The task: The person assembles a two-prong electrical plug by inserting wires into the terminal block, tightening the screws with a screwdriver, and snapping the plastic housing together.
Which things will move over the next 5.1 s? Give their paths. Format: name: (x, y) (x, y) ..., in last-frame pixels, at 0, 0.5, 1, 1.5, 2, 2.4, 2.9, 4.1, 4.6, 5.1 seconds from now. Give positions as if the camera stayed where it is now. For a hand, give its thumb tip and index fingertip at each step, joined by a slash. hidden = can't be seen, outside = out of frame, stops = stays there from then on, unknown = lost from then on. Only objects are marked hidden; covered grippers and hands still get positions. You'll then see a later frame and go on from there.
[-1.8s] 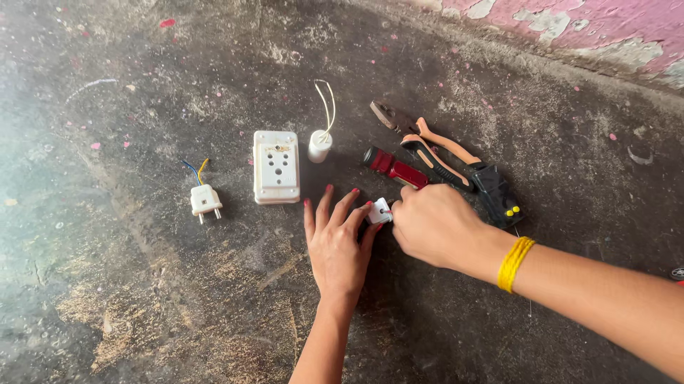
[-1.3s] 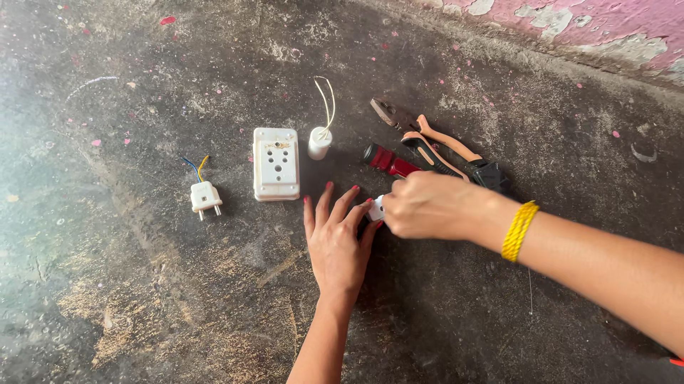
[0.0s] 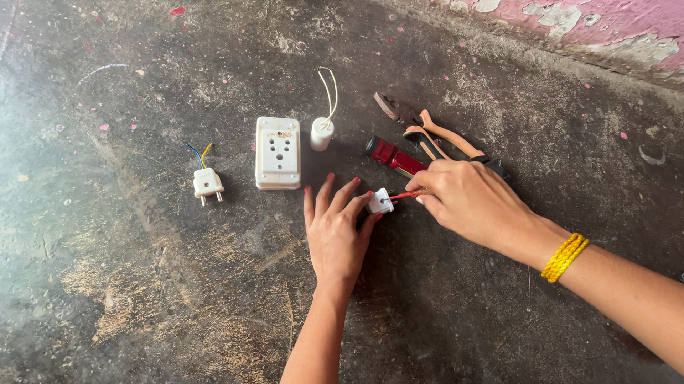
red-shafted tester screwdriver: (419, 193) (414, 197) (390, 199) (394, 194) (391, 195) (390, 197) (391, 201) (403, 187) (392, 187) (398, 259)
left hand: (376, 216)/(369, 194) (375, 216)/(369, 195) (374, 215)/(368, 194) (373, 215)/(367, 194) (386, 215)/(373, 190) (383, 204)/(379, 196) (376, 216)/(371, 193) stops
right hand: (421, 196)/(418, 187) (413, 199)/(411, 191) (399, 189)/(409, 192) (406, 191)/(396, 190) (406, 190)/(391, 193) (393, 186)/(411, 177) (394, 208)/(388, 195) (400, 194)/(411, 185) (401, 189)/(395, 180) (389, 241)/(406, 240)

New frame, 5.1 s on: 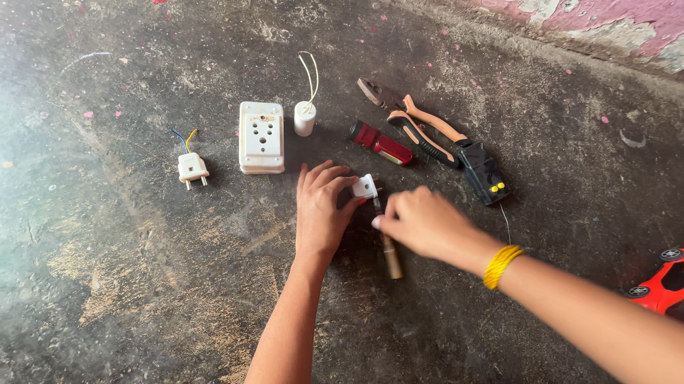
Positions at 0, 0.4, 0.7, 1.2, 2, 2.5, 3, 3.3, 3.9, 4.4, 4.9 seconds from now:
red-shafted tester screwdriver: (387, 243) (402, 197) (406, 193) (391, 185) (367, 214) (352, 232) (392, 257) (407, 259) (417, 198) (448, 200) (448, 200)
white plug housing cover half: (364, 187) (365, 187) (366, 187) (365, 187) (362, 186) (363, 187) (363, 186) (363, 187) (342, 187) (346, 201) (365, 202)
white plug housing base half: hidden hidden hidden hidden hidden hidden hidden hidden (363, 192) (367, 197) (375, 201)
left hand: (360, 200)/(354, 178) (361, 200)/(355, 179) (362, 199)/(356, 178) (359, 200)/(354, 178) (358, 199)/(353, 177) (356, 199)/(353, 178) (359, 197)/(353, 176) (362, 197)/(353, 177) (335, 177)/(329, 192) (344, 182)/(332, 175) (369, 211)/(361, 200)
right hand: (376, 224)/(393, 223) (400, 207)/(402, 196) (402, 194)/(403, 184) (399, 189)/(401, 186) (375, 175)/(388, 167) (391, 190)/(383, 172) (380, 237)/(392, 214) (396, 243)/(405, 233) (417, 194)/(417, 185) (369, 215)/(372, 188) (381, 199)/(379, 193)

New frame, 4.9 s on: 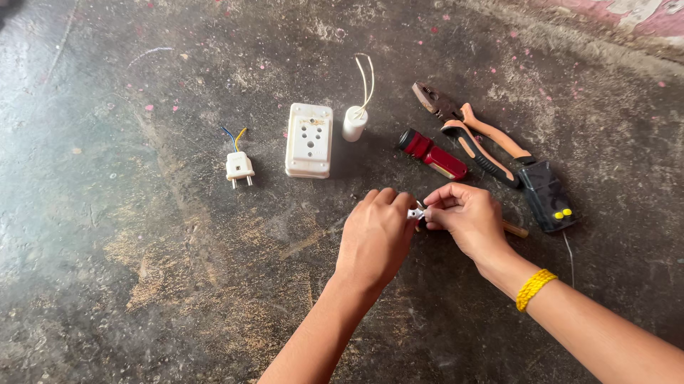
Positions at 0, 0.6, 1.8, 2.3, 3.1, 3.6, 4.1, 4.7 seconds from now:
white plug housing cover half: (411, 213) (387, 209) hidden (383, 196) stops
white plug housing base half: (422, 213) (409, 214) (433, 205) (428, 225) (433, 208) (430, 205) (427, 212) (421, 208)
brass plug pin: hidden (435, 208) hidden (438, 210) (457, 206) stops
left hand: (414, 224)/(408, 211) (391, 213)/(385, 202) (421, 209)/(421, 207) (427, 232)/(418, 219) (432, 225)/(427, 224) (426, 211)/(423, 203) (419, 239)/(409, 211) (413, 228)/(412, 193)
right hand: (428, 211)/(427, 204) (444, 205)/(443, 199) (432, 217)/(429, 209) (454, 215)/(449, 197) (441, 243)/(444, 239) (447, 226)/(439, 203) (453, 228)/(447, 219) (424, 231)/(436, 228)

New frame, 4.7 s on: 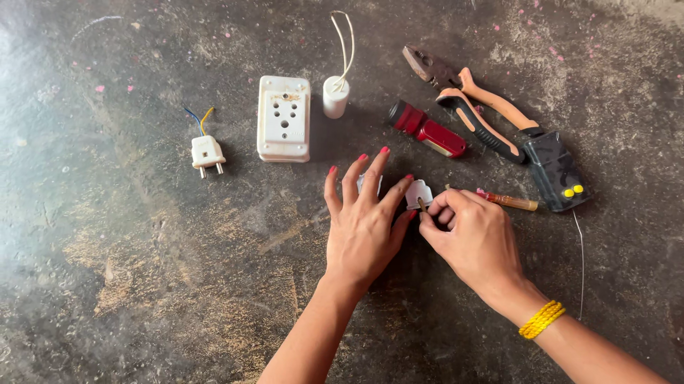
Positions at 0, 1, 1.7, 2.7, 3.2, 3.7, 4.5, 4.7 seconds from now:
brass plug pin: (423, 206) (422, 202) (426, 207) (409, 204) (408, 200) (407, 197) (412, 207) (412, 202)
left hand: (409, 216)/(407, 178) (414, 206)/(406, 191) (418, 220)/(414, 185) (418, 205)/(413, 196) (424, 226)/(425, 194) (408, 216)/(410, 184) (400, 202)/(403, 189) (404, 208)/(404, 186)
right hand: (422, 218)/(434, 213) (427, 204)/(429, 196) (434, 216)/(441, 211) (428, 213)/(416, 200) (426, 210)/(417, 192) (440, 197)/(433, 177) (473, 185)/(468, 167) (480, 183)/(478, 175)

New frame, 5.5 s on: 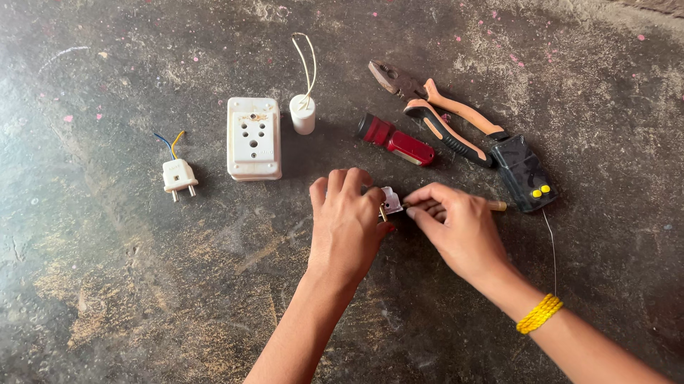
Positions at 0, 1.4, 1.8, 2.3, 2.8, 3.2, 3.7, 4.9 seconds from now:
white plug housing cover half: (338, 201) (338, 201) (338, 201) (340, 207) (357, 242) (374, 268) (390, 239) (391, 226)
brass plug pin: (405, 206) (397, 214) (397, 215) (397, 212) (396, 221) (396, 221) hidden hidden
left hand: (385, 228)/(380, 195) (386, 228)/(381, 203) (385, 227)/(381, 204) (350, 214)/(334, 187) (366, 228)/(362, 220) (387, 255)/(377, 246) (385, 236)/(378, 218) (376, 222)/(375, 208)
right hand: (414, 211)/(412, 203) (401, 218)/(405, 208) (400, 218)/(404, 207) (402, 216)/(401, 205) (415, 221)/(411, 211) (401, 249)/(400, 247) (415, 236)/(414, 228) (396, 224)/(407, 200)

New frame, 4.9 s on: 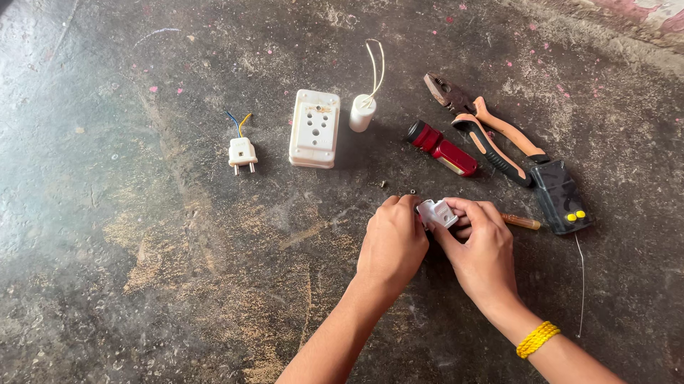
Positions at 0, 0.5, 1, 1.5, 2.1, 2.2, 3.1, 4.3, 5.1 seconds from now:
white plug housing cover half: (442, 214) (434, 214) (428, 216) (416, 205) (415, 203) (414, 200) (416, 200) (431, 195) (439, 193)
white plug housing base half: (425, 210) (424, 215) (429, 221) (415, 208) (414, 206) (413, 203) (414, 203) (429, 197) (432, 192)
left hand: (416, 217)/(416, 203) (414, 215)/(417, 206) (432, 218)/(426, 215) (418, 202)/(422, 206) (420, 200)/(422, 202) (420, 196)/(421, 196) (424, 201)/(418, 196) (439, 208)/(421, 177) (443, 207)/(433, 187)
right hand: (433, 222)/(448, 202) (428, 221)/(440, 201) (431, 236)/(433, 199) (451, 217)/(444, 209) (446, 208)/(443, 200) (448, 204)/(440, 214) (453, 205)/(441, 215) (453, 204)/(437, 194) (450, 196)/(437, 193)

